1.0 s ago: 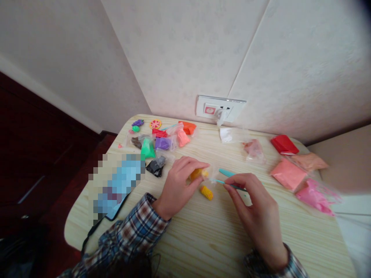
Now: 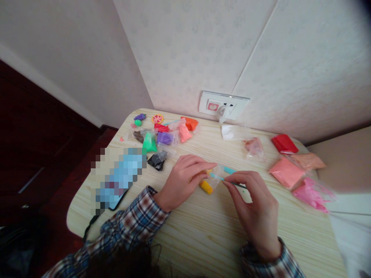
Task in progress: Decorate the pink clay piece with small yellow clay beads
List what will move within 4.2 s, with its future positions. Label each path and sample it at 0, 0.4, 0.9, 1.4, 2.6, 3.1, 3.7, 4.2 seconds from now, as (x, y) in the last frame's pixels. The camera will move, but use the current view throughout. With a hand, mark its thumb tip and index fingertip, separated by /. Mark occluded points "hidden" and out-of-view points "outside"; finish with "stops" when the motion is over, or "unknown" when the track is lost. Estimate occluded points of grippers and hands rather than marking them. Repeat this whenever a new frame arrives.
right hand: (226, 181)/(226, 184) (227, 183)/(226, 185) (228, 185)/(227, 187) (235, 182)/(235, 185) (228, 182)/(227, 187) (227, 183)/(227, 188) (231, 183)/(231, 188) (226, 184)/(226, 189)

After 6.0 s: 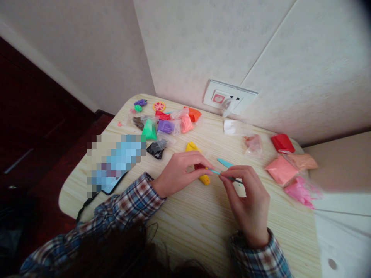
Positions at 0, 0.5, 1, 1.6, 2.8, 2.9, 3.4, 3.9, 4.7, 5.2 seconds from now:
thin blue sculpting tool: (228, 178) (235, 169) (223, 171) stops
small pinch of yellow clay: hidden hidden hidden (214, 182) hidden hidden (213, 176) (207, 166) hidden hidden
left hand: (215, 173)/(214, 171) (207, 162)/(213, 159) (217, 177)/(215, 173) (216, 183)/(223, 171) (218, 182)/(224, 166) (218, 183)/(224, 167) (218, 179)/(222, 172) (216, 173)/(220, 172) (216, 177)/(217, 178) (216, 179)/(219, 177)
right hand: (223, 176)/(222, 178) (238, 168)/(235, 166) (232, 180)/(229, 179) (217, 184)/(216, 185) (216, 183)/(213, 185) (216, 183)/(214, 185) (218, 180)/(214, 183) (233, 172)/(230, 174) (240, 170)/(235, 178) (231, 172)/(229, 175)

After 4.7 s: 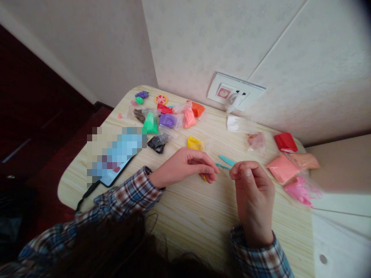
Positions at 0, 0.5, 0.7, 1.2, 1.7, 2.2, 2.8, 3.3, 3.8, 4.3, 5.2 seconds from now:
pink clay piece covered in yellow beads: (205, 177) (205, 177) (205, 177) (206, 176) (205, 176) (207, 176) (211, 176) (208, 174) (209, 172) (218, 171) (219, 174)
left hand: (218, 173)/(218, 174) (218, 175)/(220, 173) (217, 173)/(218, 177) (213, 183)/(219, 174) (206, 184)/(214, 175) (210, 181)/(212, 177) (213, 178)/(212, 178) (209, 177)/(212, 173) (201, 172)/(210, 169) (213, 173)/(216, 168) (220, 176)/(213, 183)
right hand: (242, 167)/(237, 174) (233, 168)/(230, 171) (237, 169)/(231, 176) (234, 168)/(229, 178) (231, 168)/(229, 176) (235, 167)/(229, 182) (224, 172)/(221, 181) (223, 171)/(220, 178) (225, 170)/(226, 176) (230, 169)/(229, 174) (229, 175)/(227, 176)

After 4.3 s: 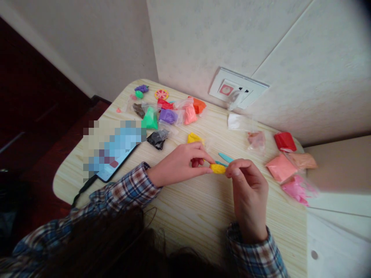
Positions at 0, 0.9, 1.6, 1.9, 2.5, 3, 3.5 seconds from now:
pink clay piece covered in yellow beads: (218, 168) (220, 171) (219, 176) (219, 180) stops
left hand: (213, 171)/(215, 165) (220, 173)/(213, 180) (219, 184)/(215, 191) (218, 187)/(215, 193) (218, 188)/(211, 192) stops
right hand: (230, 167)/(229, 171) (229, 173)/(227, 174) (234, 174)/(230, 177) (228, 178)/(222, 178) (224, 177)/(221, 179) (225, 176)/(222, 176) (224, 176)/(219, 173)

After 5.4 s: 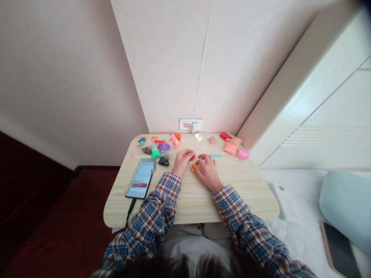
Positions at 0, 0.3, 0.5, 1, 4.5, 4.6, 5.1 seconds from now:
right hand: (193, 166)/(194, 158) (195, 166)/(197, 158) (200, 164)/(199, 159) (199, 160)/(197, 157) unknown

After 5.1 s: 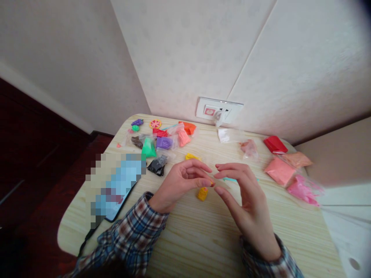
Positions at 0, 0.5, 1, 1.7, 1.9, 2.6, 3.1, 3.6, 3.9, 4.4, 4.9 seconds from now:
pink clay piece covered in yellow beads: (202, 194) (202, 194) (202, 194) (203, 192) (202, 191) (209, 188) (210, 187) (210, 186) (209, 187) (215, 197) (217, 202)
small pinch of yellow clay: (213, 185) hidden hidden hidden hidden (208, 167) (209, 168) (208, 166) (207, 166) (220, 173) (226, 178)
left hand: (217, 183)/(211, 173) (218, 185)/(213, 172) (211, 175)/(212, 172) (207, 198)/(211, 175) (204, 193)/(213, 174) (214, 191)/(219, 168) (214, 191)/(219, 168) (219, 192)/(215, 165) (219, 192)/(216, 165) (225, 208)/(221, 164) (226, 213)/(224, 176)
right hand: (216, 185)/(215, 178) (216, 188)/(215, 192) (228, 177)/(224, 178) (231, 176)/(224, 183) (227, 181)/(224, 182) (217, 187)/(212, 185) (215, 189)/(211, 184) (222, 193)/(212, 185) (224, 191)/(215, 180) (225, 180)/(225, 174) (229, 178)/(229, 179)

